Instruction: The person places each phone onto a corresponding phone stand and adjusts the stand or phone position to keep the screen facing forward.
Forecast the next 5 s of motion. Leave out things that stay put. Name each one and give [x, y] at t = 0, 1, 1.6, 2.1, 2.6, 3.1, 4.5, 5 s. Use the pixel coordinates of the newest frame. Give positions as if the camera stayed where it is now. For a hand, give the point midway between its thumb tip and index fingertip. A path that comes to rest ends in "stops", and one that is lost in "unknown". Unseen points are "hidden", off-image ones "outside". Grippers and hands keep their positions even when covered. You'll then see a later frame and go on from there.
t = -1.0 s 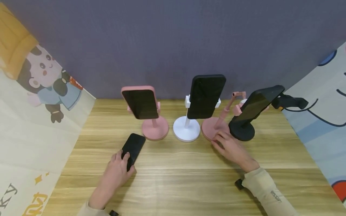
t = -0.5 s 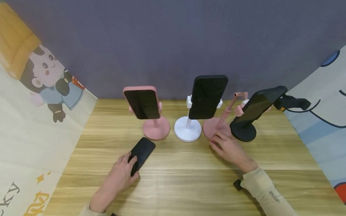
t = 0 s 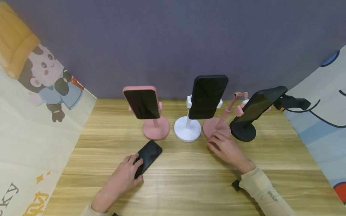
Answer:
black smartphone: [147, 158] [166, 155] [175, 154] [181, 153] [179, 152] [177, 153] [173, 148] [177, 144]
left hand: [142, 169] [160, 165] [167, 162] [172, 159] [174, 159] [168, 168] [174, 177] [174, 166]
right hand: [210, 145] [207, 147] [200, 147] [185, 151] [180, 152] [174, 154] [168, 148] [172, 144]

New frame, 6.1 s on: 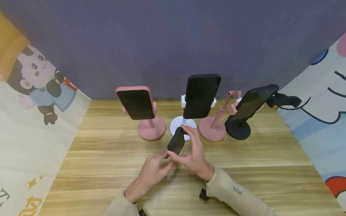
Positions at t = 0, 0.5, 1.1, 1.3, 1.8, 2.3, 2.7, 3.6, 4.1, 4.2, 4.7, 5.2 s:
black smartphone: [176, 142] [180, 143] [183, 143] [184, 142] [185, 142] [190, 144] [198, 143] [237, 145] [260, 141] [264, 139] [286, 126] [292, 115]
left hand: [175, 159] [178, 158] [180, 156] [180, 155] [182, 153] [184, 153] [192, 155] [211, 165] [223, 162] [226, 160] [247, 149] [266, 134]
right hand: [177, 138] [182, 141] [185, 141] [185, 140] [186, 140] [190, 140] [196, 140] [241, 141] [265, 135] [270, 133] [293, 115] [300, 103]

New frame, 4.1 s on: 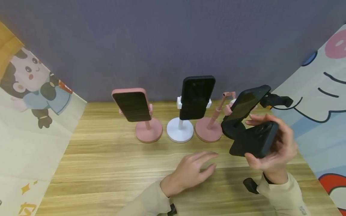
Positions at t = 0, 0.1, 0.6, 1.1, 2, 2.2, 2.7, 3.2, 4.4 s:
black smartphone: [254, 140] [258, 139] [279, 125] [285, 114] [289, 104] [287, 103] [290, 100] [292, 100] [296, 98]
left hand: [220, 163] [222, 161] [242, 149] [261, 134] [273, 102] [273, 103] [274, 102] [276, 100] [280, 101]
right hand: [260, 134] [264, 133] [285, 115] [292, 103] [292, 91] [291, 88] [292, 87] [296, 85] [300, 81]

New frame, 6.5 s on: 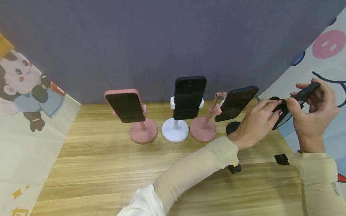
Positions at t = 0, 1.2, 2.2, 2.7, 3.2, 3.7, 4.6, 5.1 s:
black phone stand with round base: [233, 128] [232, 126] [232, 126] [232, 126] [232, 126] [232, 126] [231, 127] [245, 125]
left hand: [285, 106] [284, 108] [283, 110] [284, 110] [283, 110] [283, 110] [275, 113] [250, 132]
right hand: [304, 88] [305, 88] [306, 85] [307, 85] [306, 85] [303, 86] [299, 93] [301, 105]

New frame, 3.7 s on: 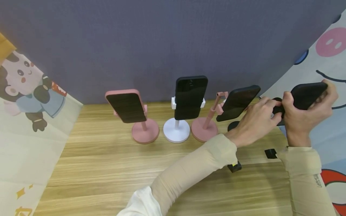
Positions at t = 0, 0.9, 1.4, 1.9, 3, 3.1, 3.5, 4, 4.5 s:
black smartphone: [302, 98] [300, 101] [298, 102] [298, 102] [298, 102] [298, 102] [298, 102] [298, 102] [291, 100]
black phone stand with round base: [234, 125] [233, 126] [247, 125] [247, 125] [244, 126] [245, 126] [245, 125] [244, 125] [239, 124]
left hand: [285, 110] [277, 113] [252, 132] [226, 145] [184, 151] [182, 152] [176, 153] [174, 156] [171, 157]
right hand: [306, 85] [302, 92] [304, 104] [300, 116] [251, 128] [249, 129] [244, 130] [243, 130] [238, 128]

